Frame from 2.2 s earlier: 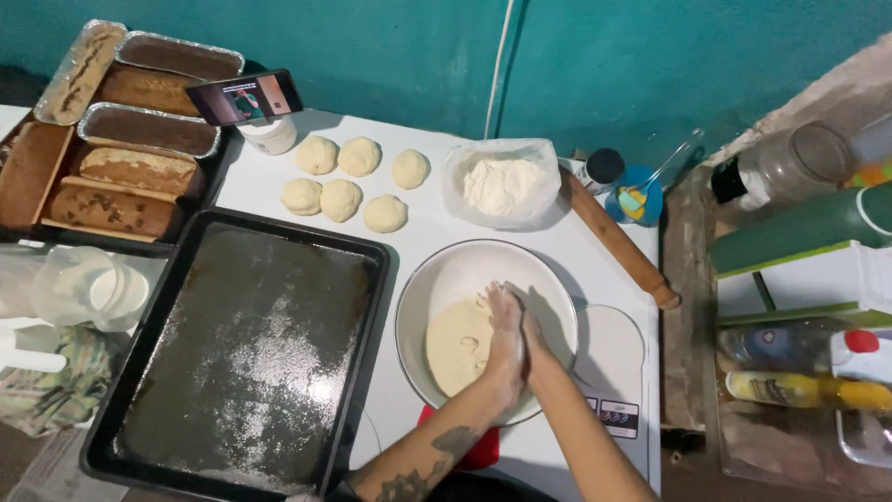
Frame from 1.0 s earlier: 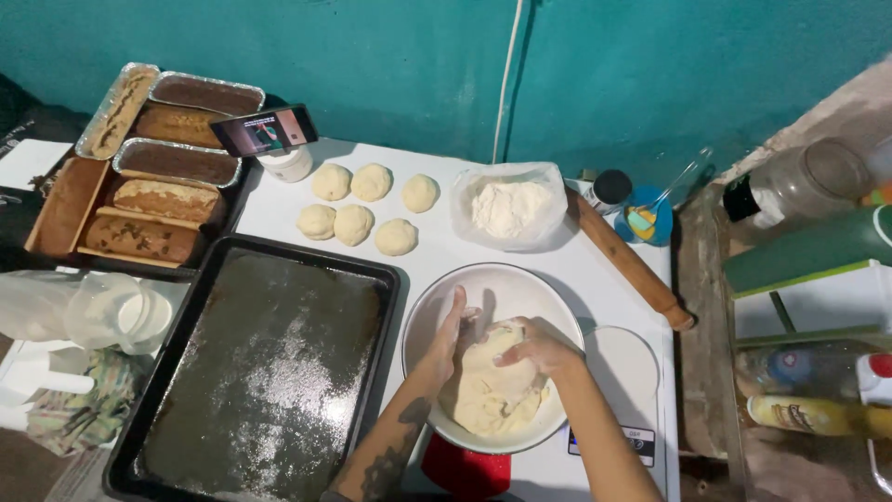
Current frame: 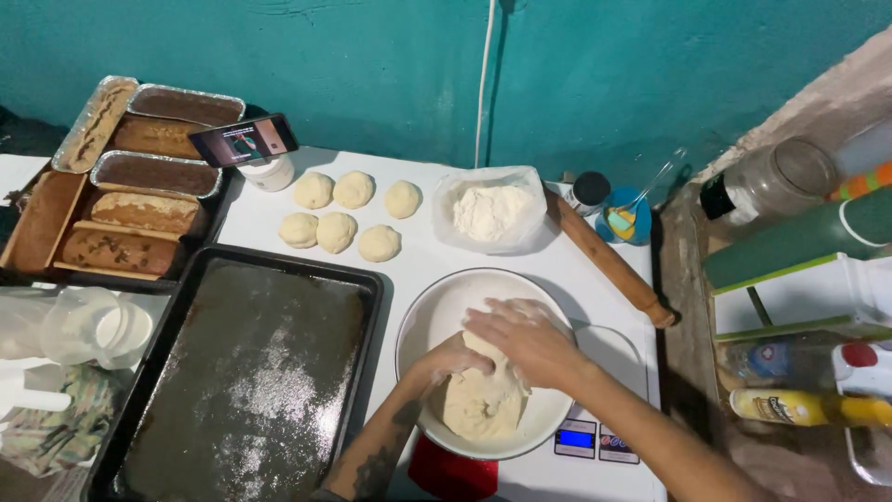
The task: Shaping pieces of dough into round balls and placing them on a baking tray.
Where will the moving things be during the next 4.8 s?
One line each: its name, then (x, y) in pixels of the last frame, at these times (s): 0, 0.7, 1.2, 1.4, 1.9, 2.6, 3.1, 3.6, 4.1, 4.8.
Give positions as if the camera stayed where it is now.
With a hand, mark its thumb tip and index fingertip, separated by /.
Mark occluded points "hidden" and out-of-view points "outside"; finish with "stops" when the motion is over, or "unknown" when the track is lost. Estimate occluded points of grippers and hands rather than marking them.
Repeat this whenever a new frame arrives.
round dough ball: hidden hidden (545, 387) (539, 381) (491, 341) (484, 372) (481, 353) (496, 379) (495, 371) (498, 386)
large mass of dough: (484, 390) (469, 399) (468, 396) (468, 395) (434, 420) stops
left hand: (489, 368)/(495, 350) (506, 380)/(495, 352) (506, 377)/(500, 356) (498, 361)/(495, 343) (479, 336)/(486, 301) (440, 320)/(502, 328) (482, 332)/(481, 323) (510, 404)/(510, 333) (497, 377)/(483, 358) (520, 425)/(519, 395)
right hand: (499, 350)/(473, 315) (498, 363)/(472, 329) (518, 381)/(518, 387) (521, 383)/(504, 379) (554, 302)/(489, 306) (478, 321)/(483, 333) (522, 325)/(510, 317) (496, 334)/(505, 357) (472, 358)/(492, 357) (472, 365)/(493, 364)

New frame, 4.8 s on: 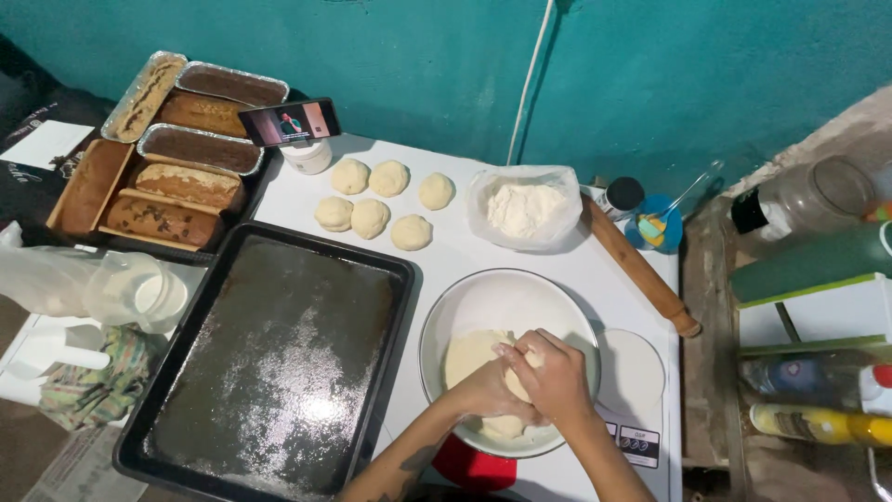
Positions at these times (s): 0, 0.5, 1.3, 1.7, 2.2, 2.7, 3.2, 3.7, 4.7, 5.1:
round dough ball: (520, 376) (526, 369) (474, 391) (477, 387) (492, 404) (485, 393) (495, 379) (519, 407) (496, 400) (520, 393)
left hand: (538, 418)/(538, 389) (531, 391)/(522, 386) (472, 342)/(496, 347) (447, 347)/(487, 349) (491, 363)/(511, 366) (520, 398)/(509, 369) (505, 357)/(508, 345) (476, 353)/(529, 368) (456, 350)/(520, 349) (447, 361)/(507, 351)
right hand: (498, 353)/(517, 354) (504, 352)/(527, 360) (515, 349)/(532, 328) (510, 355)/(521, 339) (500, 349)/(522, 318) (535, 330)/(538, 319) (529, 369)/(521, 333) (510, 383)/(517, 386) (497, 378)/(518, 333) (524, 375)/(507, 360)

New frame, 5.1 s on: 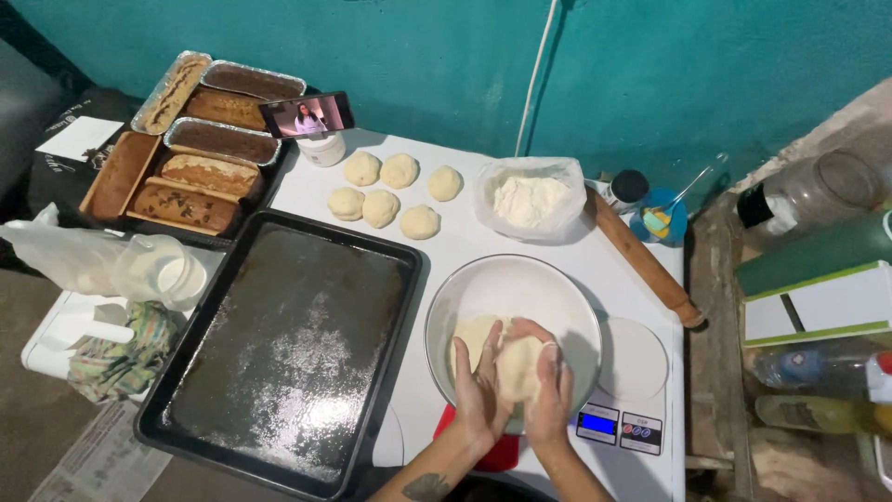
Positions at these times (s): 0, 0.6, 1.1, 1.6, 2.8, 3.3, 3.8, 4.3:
round dough ball: (520, 368) (520, 403) (632, 364) (638, 358) stops
left hand: (451, 341)/(509, 333) (457, 348)/(516, 341) (452, 345)/(481, 338) (464, 355)/(476, 355) (485, 370)/(479, 337) (488, 364)/(481, 348) (499, 374)/(507, 358) (509, 383)/(527, 356)
right hand: (525, 354)/(509, 342) (493, 390)/(495, 359) (662, 332)/(634, 335) (680, 324)/(677, 319) (514, 351)/(514, 331) (512, 372)/(515, 352) (646, 363)/(645, 344) (647, 369)/(656, 362)

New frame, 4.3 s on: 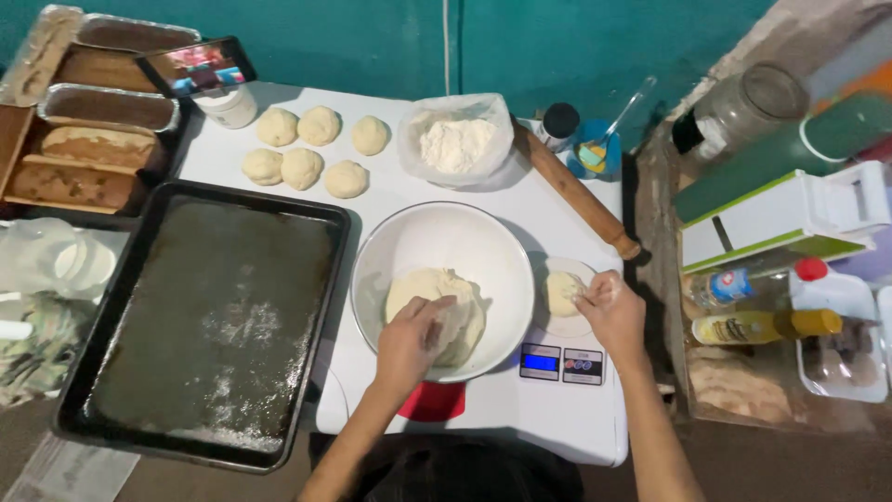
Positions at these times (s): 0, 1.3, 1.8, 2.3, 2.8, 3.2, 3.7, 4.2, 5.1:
left hand: (437, 328)/(453, 299) (467, 388)/(454, 384) (475, 387)/(472, 379) (502, 335)/(517, 295) (488, 336)/(491, 321) (486, 344)/(483, 329) (455, 334)/(438, 305) (439, 338)/(444, 300) (460, 329)/(454, 297)
right hand: (576, 298)/(585, 290) (470, 334)/(467, 322) (598, 278)/(603, 258) (512, 319)/(510, 298) (497, 333)/(492, 323) (569, 283)/(581, 259) (569, 284)/(571, 276) (612, 269)/(620, 256) (482, 340)/(477, 315)

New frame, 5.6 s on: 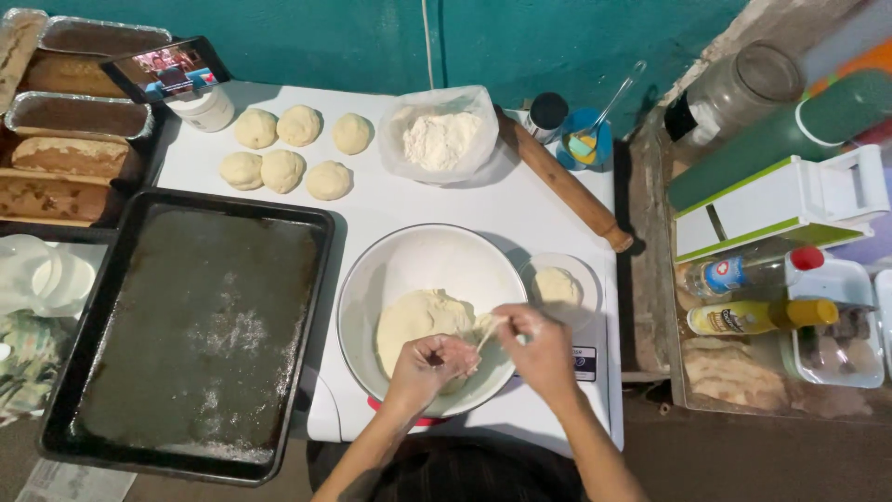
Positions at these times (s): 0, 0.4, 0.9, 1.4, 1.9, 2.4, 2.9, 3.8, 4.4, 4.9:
round dough ball: (556, 287) (556, 287) (556, 287) (556, 287) (556, 287) (556, 287) (556, 287) (556, 287) (562, 278) (480, 350)
left hand: (470, 359)/(472, 353) (433, 365)/(434, 353) (426, 367)/(434, 352) (436, 362)/(437, 353) (445, 370)/(441, 352) (430, 369)/(425, 348) (420, 369)/(431, 349) (427, 355)/(433, 344) (427, 354)/(434, 343) (505, 374)/(476, 330)
right hand: (498, 326)/(497, 312) (565, 290)/(574, 284) (561, 296)/(577, 288) (561, 295)/(576, 284) (508, 342)/(504, 329) (451, 369)/(446, 344) (447, 353)/(441, 344) (473, 350)/(457, 323) (551, 287)/(567, 264) (518, 333)/(474, 356)

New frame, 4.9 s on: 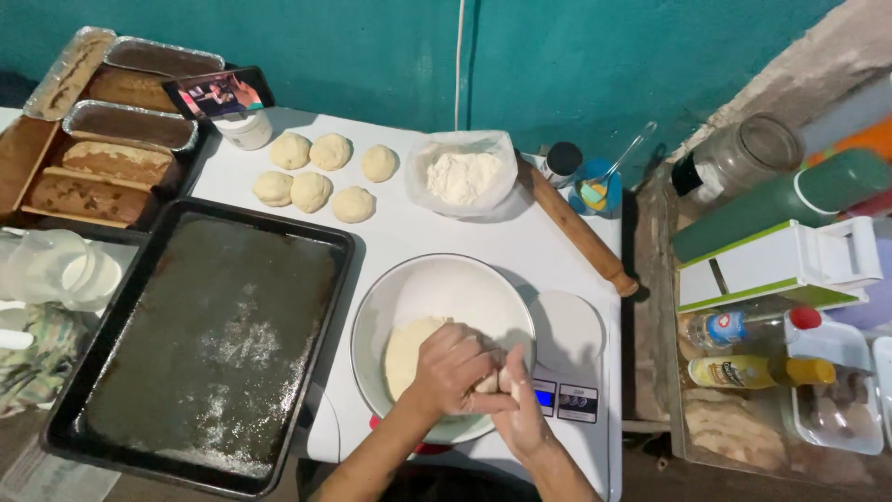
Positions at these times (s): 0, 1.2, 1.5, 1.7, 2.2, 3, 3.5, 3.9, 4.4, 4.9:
round dough ball: (495, 379) (414, 391) (364, 330) (375, 335) (387, 322) (395, 201) (392, 204) stops
plastic bag of flour: (461, 174) (461, 174) (461, 174) (461, 174) (461, 174) (461, 174) (461, 159) (511, 158) (529, 198) (524, 216)
left hand: (520, 404)/(495, 359) (351, 311)/(419, 285) (319, 283)/(385, 256) (338, 283)/(397, 263) (335, 267)/(405, 252) (393, 200)/(380, 176) (412, 145)/(431, 125) (453, 145)/(468, 111) (480, 188)/(506, 147) (442, 229)/(453, 201)
right hand: (531, 367)/(486, 386) (397, 357)/(411, 357) (383, 313)/(386, 298) (362, 301)/(365, 286) (370, 283)/(372, 259) (476, 198)/(470, 199) (502, 152)/(507, 160) (567, 140)/(572, 150) (511, 208)/(509, 195) (526, 201)/(514, 192)

